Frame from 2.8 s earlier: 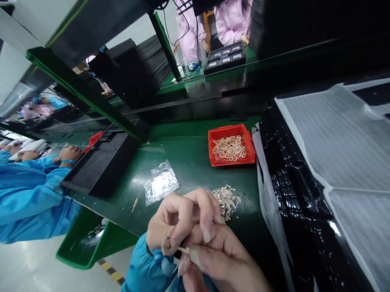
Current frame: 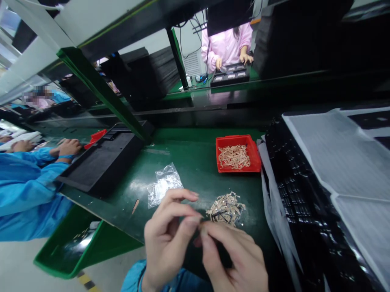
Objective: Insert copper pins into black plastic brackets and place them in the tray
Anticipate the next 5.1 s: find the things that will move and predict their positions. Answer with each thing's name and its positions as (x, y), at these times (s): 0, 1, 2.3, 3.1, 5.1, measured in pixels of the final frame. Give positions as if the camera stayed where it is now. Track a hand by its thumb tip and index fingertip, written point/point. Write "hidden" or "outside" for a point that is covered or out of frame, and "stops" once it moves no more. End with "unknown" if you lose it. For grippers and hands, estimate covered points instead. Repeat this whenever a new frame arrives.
black plastic bracket: hidden hidden (201, 203) (214, 215) (225, 225)
thin copper pin strip: (201, 222) (215, 243) hidden hidden hidden
right hand: (203, 239)/(191, 239) (229, 234)/(214, 234) (230, 215)/(227, 219) (220, 214)/(220, 218) (242, 223)/(230, 243)

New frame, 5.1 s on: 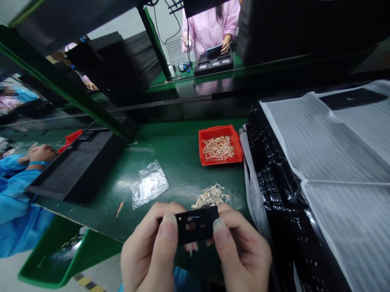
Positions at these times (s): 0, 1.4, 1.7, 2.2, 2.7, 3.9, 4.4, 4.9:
black plastic bracket: (197, 225) (181, 235) (178, 231) (179, 226) (180, 238) (200, 259) (211, 267) (223, 273)
left hand: (170, 211)/(185, 219) (188, 216)/(185, 241) (186, 209)/(176, 243) (184, 201)/(184, 206) (174, 211)/(185, 233) (182, 252)/(201, 252) unknown
right hand: (216, 220)/(205, 241) (210, 228)/(200, 244) (205, 229)/(196, 248) (209, 223)/(203, 246) (204, 224)/(199, 215) (212, 244)/(206, 246) (222, 248)/(211, 264) (241, 262)/(229, 266)

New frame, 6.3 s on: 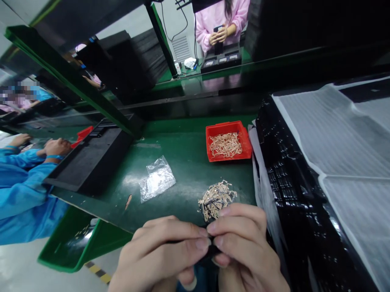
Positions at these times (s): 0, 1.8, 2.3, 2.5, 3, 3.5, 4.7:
black plastic bracket: (210, 246) (203, 103) (228, 105) stops
left hand: (202, 257)/(212, 246) (207, 102)/(201, 100) (196, 130)/(192, 125) (203, 183)/(200, 181) (227, 181)/(227, 174) (213, 178)/(211, 173) (176, 187)/(180, 196)
right hand: (224, 233)/(213, 255) (201, 209)/(193, 221) unknown

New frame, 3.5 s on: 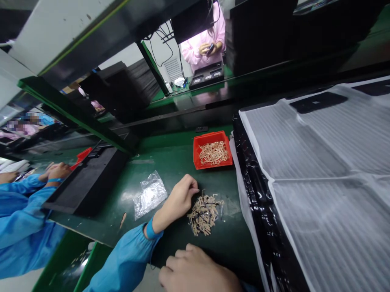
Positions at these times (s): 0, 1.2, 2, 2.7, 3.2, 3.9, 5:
thin copper pin strip: hidden (174, 215) (172, 216) (172, 217) (170, 217) (172, 219) (179, 223)
left hand: (202, 189)/(200, 184) (161, 201)/(164, 210) (168, 207)/(174, 196) (162, 207)/(171, 218) (160, 207)/(168, 217) (164, 209)/(172, 212) (175, 222)/(179, 222)
right hand: outside/(165, 281) (174, 225)/(165, 235) (179, 223)/(166, 227) (178, 222)/(169, 227) (177, 225)/(162, 223) (179, 228)/(169, 235) (177, 229)/(171, 240)

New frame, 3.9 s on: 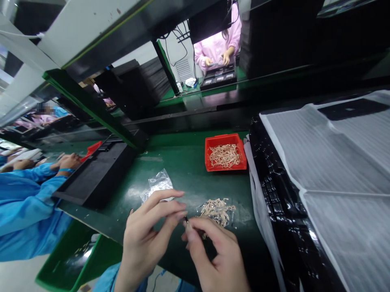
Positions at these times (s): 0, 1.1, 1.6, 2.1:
thin copper pin strip: (186, 221) (194, 225) (183, 222) (192, 202)
left hand: (178, 210)/(187, 213) (190, 224)/(195, 224) (125, 195)/(132, 200) (58, 224)/(108, 199)
right hand: (192, 230)/(182, 237) (191, 232)/(184, 242) (188, 235)/(180, 244) (202, 211)/(191, 207)

